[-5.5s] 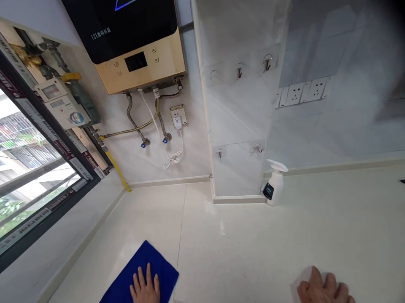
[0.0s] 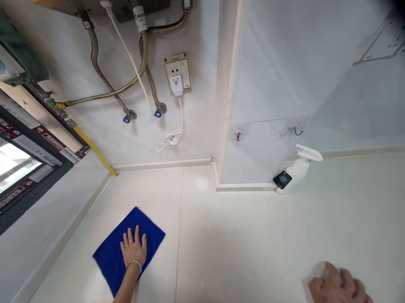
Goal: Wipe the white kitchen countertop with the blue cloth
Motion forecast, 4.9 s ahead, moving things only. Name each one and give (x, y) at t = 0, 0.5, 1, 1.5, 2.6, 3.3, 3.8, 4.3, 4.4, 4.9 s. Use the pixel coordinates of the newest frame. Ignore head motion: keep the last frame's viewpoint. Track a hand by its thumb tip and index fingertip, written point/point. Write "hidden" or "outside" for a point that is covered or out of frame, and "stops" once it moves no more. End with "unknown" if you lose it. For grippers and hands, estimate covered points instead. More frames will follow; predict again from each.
blue cloth: (129, 249) (160, 260) (173, 265) (177, 258) (181, 260) stops
left hand: (142, 236)/(136, 228) (173, 255)/(169, 238) (188, 268)/(188, 247) (190, 256)/(190, 238) (205, 269)/(203, 245) (177, 261)/(173, 243) (189, 264)/(184, 244) stops

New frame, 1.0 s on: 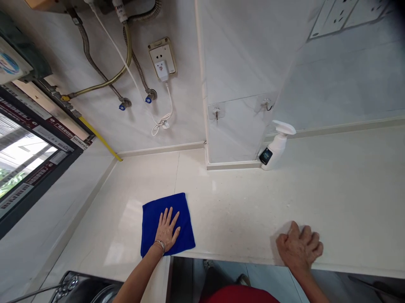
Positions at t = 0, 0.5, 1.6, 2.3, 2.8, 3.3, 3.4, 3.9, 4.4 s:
blue cloth: (166, 225) (170, 220) (173, 221) stops
left hand: (178, 227)/(179, 212) (181, 219)/(181, 206) (192, 228)/(191, 211) (170, 223)/(168, 210) (180, 225)/(176, 210) (180, 223)/(176, 209) stops

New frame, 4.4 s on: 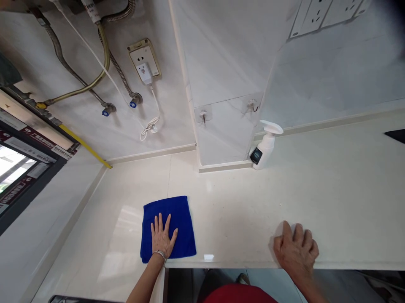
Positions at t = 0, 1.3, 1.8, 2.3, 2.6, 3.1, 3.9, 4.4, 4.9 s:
blue cloth: (167, 228) (171, 172) (170, 173) (169, 174) (170, 185) (172, 209) (172, 232) (173, 233) (181, 207)
left hand: (174, 228)/(169, 215) (178, 172)/(174, 165) unknown

